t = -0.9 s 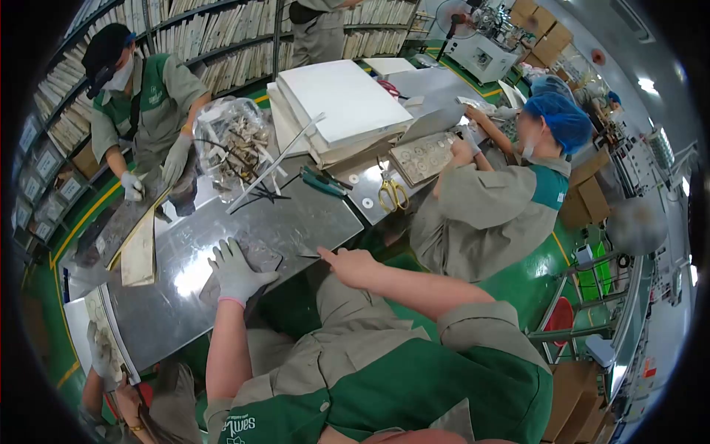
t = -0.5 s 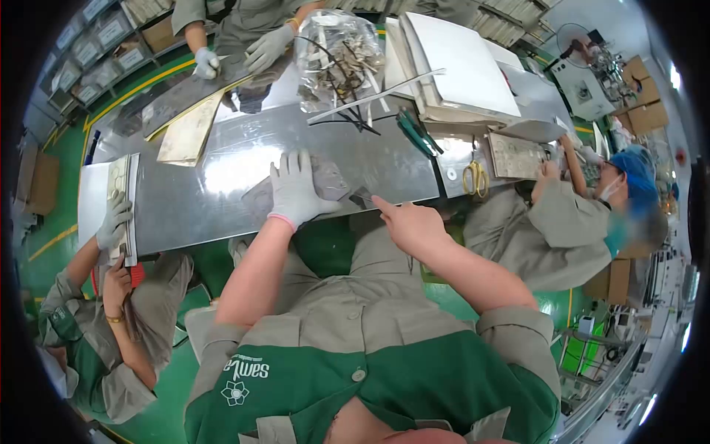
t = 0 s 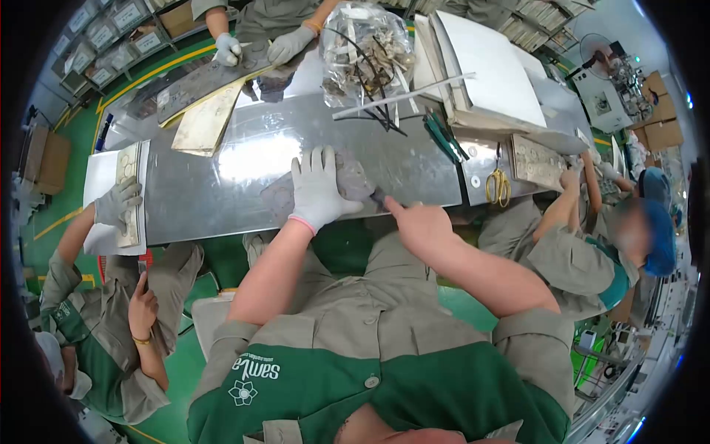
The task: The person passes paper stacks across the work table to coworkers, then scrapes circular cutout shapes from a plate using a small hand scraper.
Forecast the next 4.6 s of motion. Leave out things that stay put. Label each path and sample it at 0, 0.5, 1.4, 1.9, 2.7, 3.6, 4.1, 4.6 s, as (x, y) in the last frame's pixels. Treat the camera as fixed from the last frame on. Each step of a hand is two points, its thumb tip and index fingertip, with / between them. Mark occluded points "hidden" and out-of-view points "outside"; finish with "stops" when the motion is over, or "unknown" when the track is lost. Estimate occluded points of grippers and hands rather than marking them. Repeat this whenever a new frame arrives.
small hand scraper with wooden handle: (389, 205) (387, 197) (384, 198) (379, 199) (381, 188) (386, 186) (412, 164) (418, 167)
left hand: (355, 205)/(326, 147) (353, 203)/(324, 147) (353, 198)/(321, 146) (351, 196)/(317, 144) (350, 191)/(308, 145) (352, 189)/(307, 148) (280, 334)/(277, 329) (279, 360)/(279, 354)
right hand: (409, 222)/(391, 197) (410, 216)/(389, 190) (401, 217)/(381, 192) (395, 217)/(376, 189) (392, 198)/(380, 181) (384, 195)/(383, 167) (411, 184)/(415, 159) (382, 312)/(367, 304)

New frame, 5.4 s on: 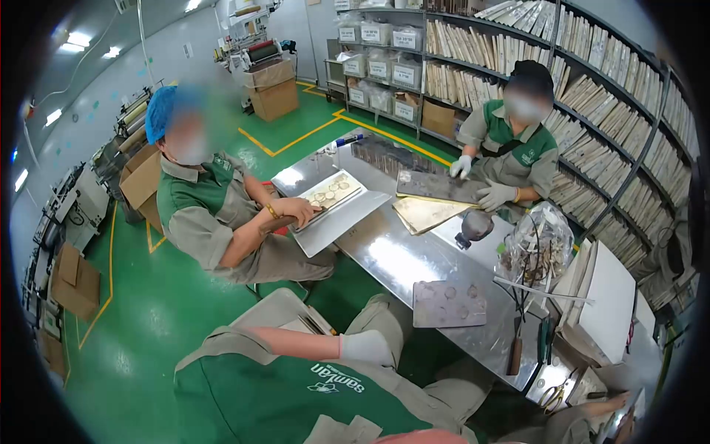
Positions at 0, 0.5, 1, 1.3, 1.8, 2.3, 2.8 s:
left hand: (378, 367)/(377, 365) (359, 361)/(360, 360) (388, 322)/(391, 288) (391, 263)/(384, 231) (400, 243)/(388, 223) (400, 242)/(391, 222) (401, 248)/(394, 236)
right hand: (424, 403)/(424, 395) (441, 403)/(441, 398) (508, 353)/(506, 360) (519, 343)/(527, 341) (527, 343)/(528, 342) (537, 347)/(527, 346) (541, 346)/(529, 346)

